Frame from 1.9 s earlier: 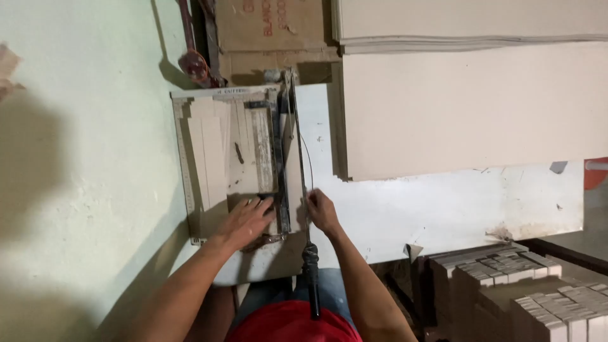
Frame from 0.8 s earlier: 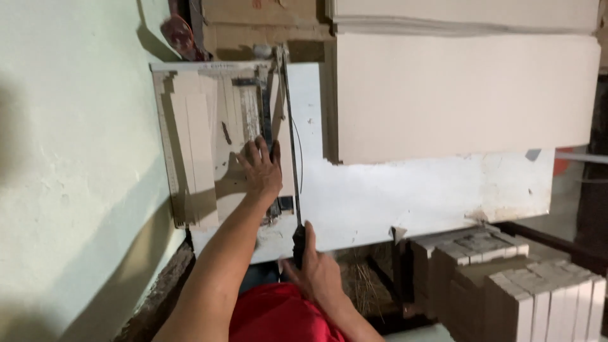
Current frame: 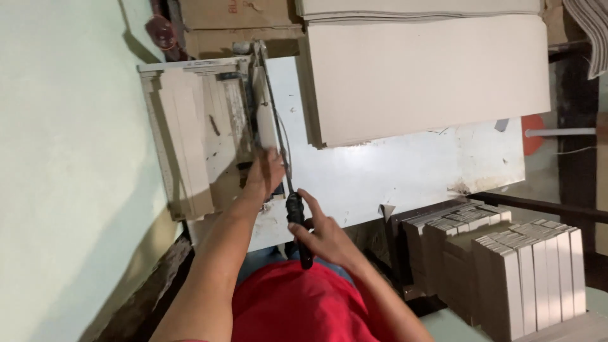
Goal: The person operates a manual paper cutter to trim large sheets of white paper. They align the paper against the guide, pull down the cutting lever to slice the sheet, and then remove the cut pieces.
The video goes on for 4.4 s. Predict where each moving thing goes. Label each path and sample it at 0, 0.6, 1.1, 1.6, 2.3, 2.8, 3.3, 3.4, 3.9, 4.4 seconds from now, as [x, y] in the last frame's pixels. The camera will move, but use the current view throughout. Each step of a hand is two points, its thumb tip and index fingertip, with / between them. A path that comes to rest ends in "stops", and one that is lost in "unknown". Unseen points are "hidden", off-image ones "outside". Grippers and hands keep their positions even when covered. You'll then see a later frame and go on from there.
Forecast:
large off-white paper sheet: [429, 76] [429, 76] [429, 76] [429, 76] [436, 78] [459, 72] [434, 127] [431, 132] [415, 120] [398, 108]
narrow paper strip: [268, 128] [239, 188] [190, 150] [190, 134] hidden hidden hidden hidden hidden hidden
left hand: [284, 168]/[283, 158] [252, 189]/[255, 198] [174, 102]/[130, 98] [207, 156]/[175, 149] [344, 134]/[324, 122] [376, 125]/[366, 128] [234, 213]/[237, 209] [228, 231]/[229, 228] [266, 203]/[258, 192] [272, 165]/[262, 124]
right hand: [293, 227]/[300, 191] [337, 239]/[341, 210] [376, 249]/[380, 234] [382, 276]/[385, 269] [388, 183]/[389, 172] [417, 175]/[401, 177] [380, 187]/[384, 198] [371, 193]/[373, 204] [325, 175]/[324, 178] [318, 159]/[316, 177]

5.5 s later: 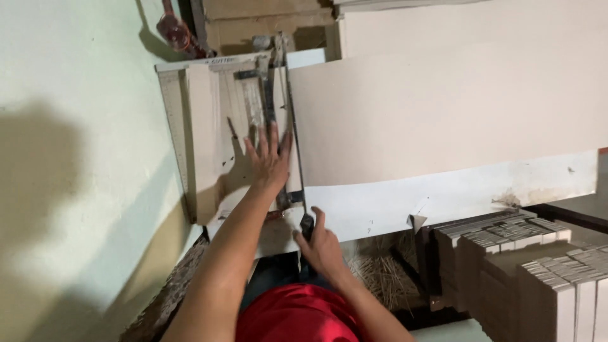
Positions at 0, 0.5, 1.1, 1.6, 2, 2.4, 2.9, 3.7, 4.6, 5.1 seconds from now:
large off-white paper sheet: [456, 114] [475, 115] [459, 119] [458, 115] [458, 115] [466, 119] [448, 121] [445, 116] [451, 138] [442, 120]
narrow paper strip: [288, 130] [220, 132] [207, 144] hidden hidden hidden hidden hidden hidden hidden
narrow paper strip: hidden hidden hidden hidden [288, 133] [217, 134] [207, 139] hidden hidden hidden
narrow paper strip: hidden hidden hidden hidden hidden hidden hidden [287, 128] [267, 114] [209, 124]
left hand: [287, 172]/[290, 135] [246, 203]/[244, 208] [294, 180]/[287, 137] [291, 181]/[284, 134] [281, 166]/[298, 159] [237, 197]/[236, 202] [284, 180]/[282, 146] [287, 176]/[281, 132] [271, 152]/[248, 122] [224, 169]/[198, 151]
right hand: [298, 231]/[312, 210] [369, 181]/[374, 188] [349, 181]/[343, 191] [298, 239]/[314, 209] [307, 239]/[317, 214] [375, 177]/[375, 184] [349, 182]/[344, 192] [307, 231]/[312, 201] [370, 194]/[368, 200] [348, 181]/[342, 191]

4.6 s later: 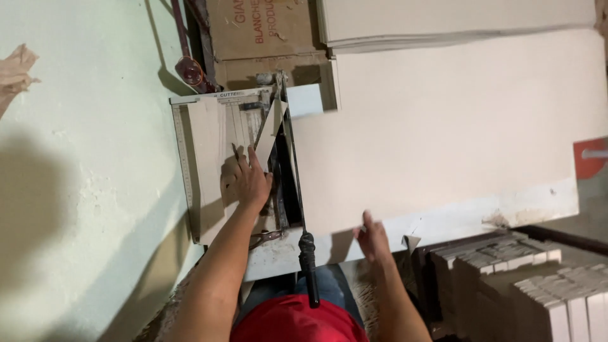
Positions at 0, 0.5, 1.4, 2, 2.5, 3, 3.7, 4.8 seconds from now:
large off-white paper sheet: [432, 160] [421, 143] [422, 142] [422, 142] [414, 143] [426, 151] [404, 140] [418, 155]
narrow paper strip: [268, 141] [217, 150] hidden hidden hidden hidden hidden hidden
narrow paper strip: hidden hidden hidden [288, 157] [216, 156] [213, 160] hidden hidden
left hand: [271, 174]/[251, 147] [229, 189]/[206, 173] [287, 195]/[281, 157] [284, 174]/[281, 169] [245, 230]/[246, 222] [258, 205]/[257, 201] [287, 198]/[282, 160] [230, 211]/[235, 212]
right hand: [363, 212]/[362, 218] [342, 200]/[337, 210] [296, 245]/[318, 218] [302, 251]/[316, 229] [300, 166]/[294, 166] [367, 206]/[367, 214] [301, 244]/[313, 217] [359, 211]/[359, 219]

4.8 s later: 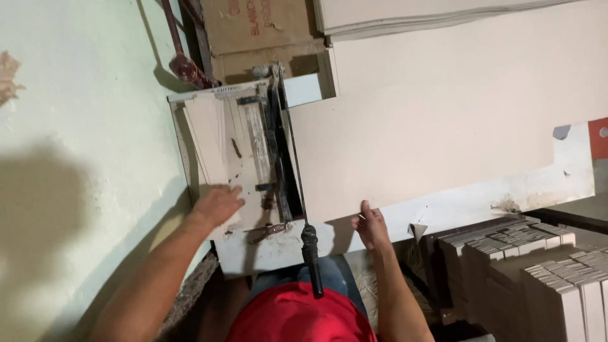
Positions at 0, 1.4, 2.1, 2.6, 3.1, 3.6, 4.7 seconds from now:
large off-white paper sheet: [420, 144] [409, 133] [418, 147] [398, 147] [394, 138] [394, 138] [393, 145]
narrow paper strip: hidden [286, 152] [217, 163] [215, 159] hidden hidden hidden
narrow paper strip: hidden hidden hidden hidden hidden [289, 155] [209, 154]
left hand: [232, 208]/[237, 209] [288, 194]/[281, 155] [239, 208]/[245, 206] [297, 188]/[285, 151] [288, 192]/[279, 162] [289, 193]/[285, 156] [283, 186]/[281, 161]
right hand: [362, 203]/[362, 211] [307, 246]/[313, 220] [367, 202]/[368, 211] [347, 207]/[342, 219] [321, 215]/[328, 215] [302, 251]/[316, 220] [346, 208]/[343, 217]

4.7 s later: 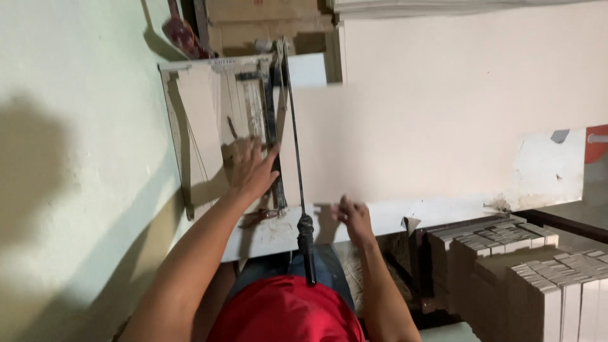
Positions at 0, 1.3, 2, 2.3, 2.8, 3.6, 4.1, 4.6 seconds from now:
large off-white paper sheet: [399, 140] [409, 135] [390, 137] [391, 125] [391, 125] [401, 145] [380, 128] [386, 131]
narrow paper strip: hidden [256, 145] [207, 140] hidden hidden hidden hidden hidden
narrow paper strip: hidden hidden hidden hidden [287, 135] [211, 145] [211, 142] hidden
left hand: [281, 175]/[280, 149] [278, 205]/[281, 201] [278, 175]/[284, 151] [288, 180]/[280, 141] [287, 178]/[281, 136] [229, 187]/[229, 189] [286, 180]/[282, 135] [283, 179]/[279, 135]
right hand: [344, 202]/[339, 211] [361, 187]/[370, 194] [342, 188]/[336, 201] [335, 184]/[329, 203] [302, 234]/[310, 208] [365, 198]/[361, 203] [342, 185]/[335, 198] [298, 233]/[309, 208]

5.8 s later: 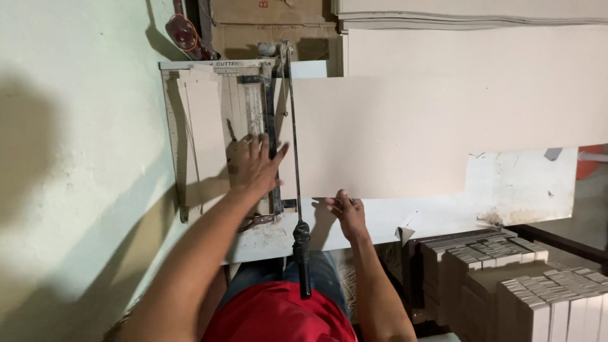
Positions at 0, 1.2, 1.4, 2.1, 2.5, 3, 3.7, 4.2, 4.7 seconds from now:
large off-white paper sheet: [374, 138] [380, 135] [387, 140] [470, 203] [424, 131] [382, 152] [371, 135] [371, 135] [380, 137]
narrow paper strip: hidden [264, 151] [223, 134] [201, 134] [202, 133] hidden hidden hidden hidden
narrow paper strip: hidden hidden hidden hidden hidden hidden hidden [284, 140] [216, 137]
left hand: [282, 182]/[284, 145] [275, 213]/[270, 218] [235, 202]/[234, 200] [214, 143]/[180, 116] [215, 172]/[182, 141] [253, 178]/[247, 144] [280, 182]/[276, 140] [278, 182]/[280, 140] [230, 203]/[232, 206]
right hand: [341, 189]/[336, 199] [365, 192]/[378, 200] [387, 189]/[389, 198] [583, 165]/[576, 182] [429, 162]/[451, 164] [346, 204]/[347, 211] [305, 212]/[314, 203] [288, 242]/[303, 219] [360, 187]/[359, 195]

